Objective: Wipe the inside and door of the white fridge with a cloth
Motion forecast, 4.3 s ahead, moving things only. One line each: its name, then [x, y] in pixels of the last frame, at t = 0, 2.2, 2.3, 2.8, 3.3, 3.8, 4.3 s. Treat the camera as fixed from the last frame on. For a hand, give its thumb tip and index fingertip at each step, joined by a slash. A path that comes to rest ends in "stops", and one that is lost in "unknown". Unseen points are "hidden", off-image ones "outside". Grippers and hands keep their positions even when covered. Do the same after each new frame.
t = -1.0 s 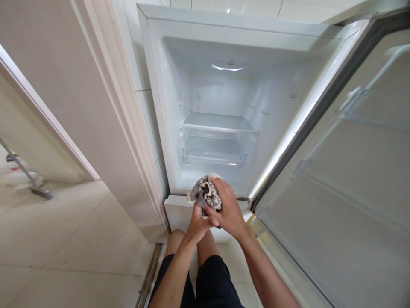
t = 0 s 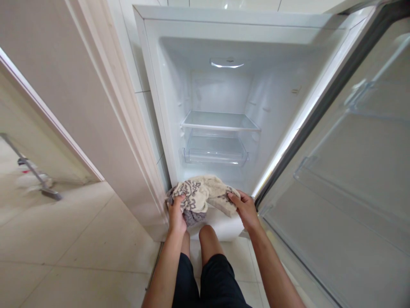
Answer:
beige and brown patterned cloth: [201, 197] [202, 204] [204, 202] [213, 180] [199, 172] [186, 130] [194, 139]
left hand: [184, 195]/[182, 190] [186, 194]/[187, 191] [191, 190]/[190, 187] [202, 180]/[195, 169] [209, 175]/[190, 158] [192, 141]/[177, 122] [192, 142]/[198, 134]
right hand: [226, 195]/[223, 195] [226, 212]/[213, 187] [215, 222]/[207, 189] [206, 195]/[209, 180] [204, 199]/[199, 168] [217, 188]/[216, 179] [221, 199]/[216, 194]

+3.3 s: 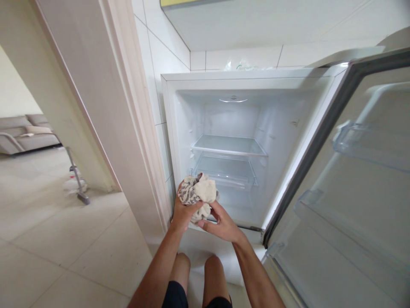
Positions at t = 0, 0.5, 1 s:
beige and brown patterned cloth: [198, 194] [193, 154] [202, 160]
left hand: [206, 198]/[193, 179] [197, 164]/[185, 147] [200, 164]/[206, 156]
right hand: [198, 222]/[198, 190] [221, 212]/[220, 202] [227, 226]/[222, 220]

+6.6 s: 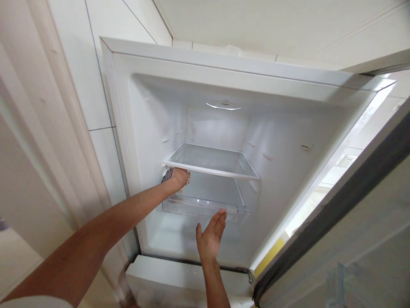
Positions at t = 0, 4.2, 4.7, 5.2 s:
beige and brown patterned cloth: [174, 177] [214, 178] [218, 187] [224, 200]
left hand: [192, 178]/[189, 174] [226, 176]/[224, 169] unknown
right hand: [202, 222]/[221, 211] [194, 215]/[220, 211] stops

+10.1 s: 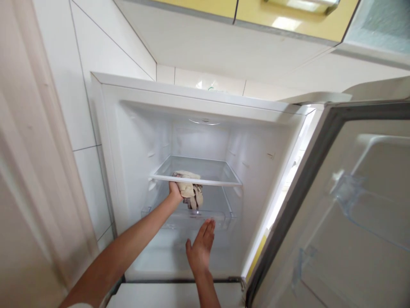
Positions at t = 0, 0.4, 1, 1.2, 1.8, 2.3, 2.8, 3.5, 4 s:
beige and brown patterned cloth: [190, 189] [179, 196] [140, 217] [128, 246] outside [154, 302] [177, 277] outside [165, 300]
right hand: [193, 240]/[208, 222] [194, 240]/[207, 220] [193, 242]/[203, 223] [156, 302]/[184, 245] outside/[153, 263] unknown

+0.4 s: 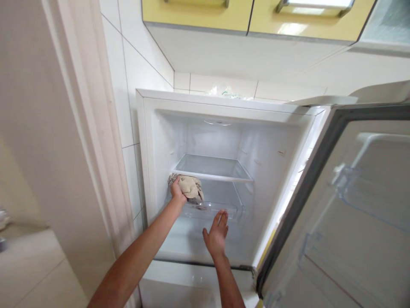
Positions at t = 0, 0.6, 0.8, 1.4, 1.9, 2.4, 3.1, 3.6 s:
beige and brown patterned cloth: [196, 188] [170, 200] [167, 217] [170, 268] [189, 253] [203, 242] [187, 266] [192, 262]
right hand: [209, 228]/[220, 212] [210, 225]/[218, 212] [191, 254]/[209, 219] [161, 282]/[191, 224] unknown

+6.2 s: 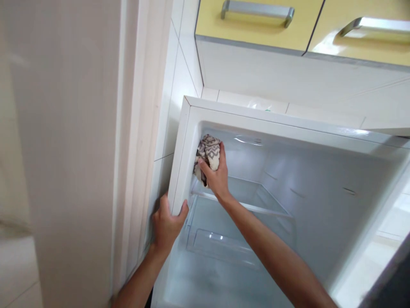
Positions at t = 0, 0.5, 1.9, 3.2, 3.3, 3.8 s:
beige and brown patterned cloth: [208, 157] [209, 145] [255, 167] [205, 169] [205, 170] [206, 181]
right hand: [202, 160]/[222, 142] [206, 148]/[212, 136] [252, 163]/[264, 160] [201, 169]/[201, 158] [201, 169]/[201, 158] [204, 183]/[199, 169]

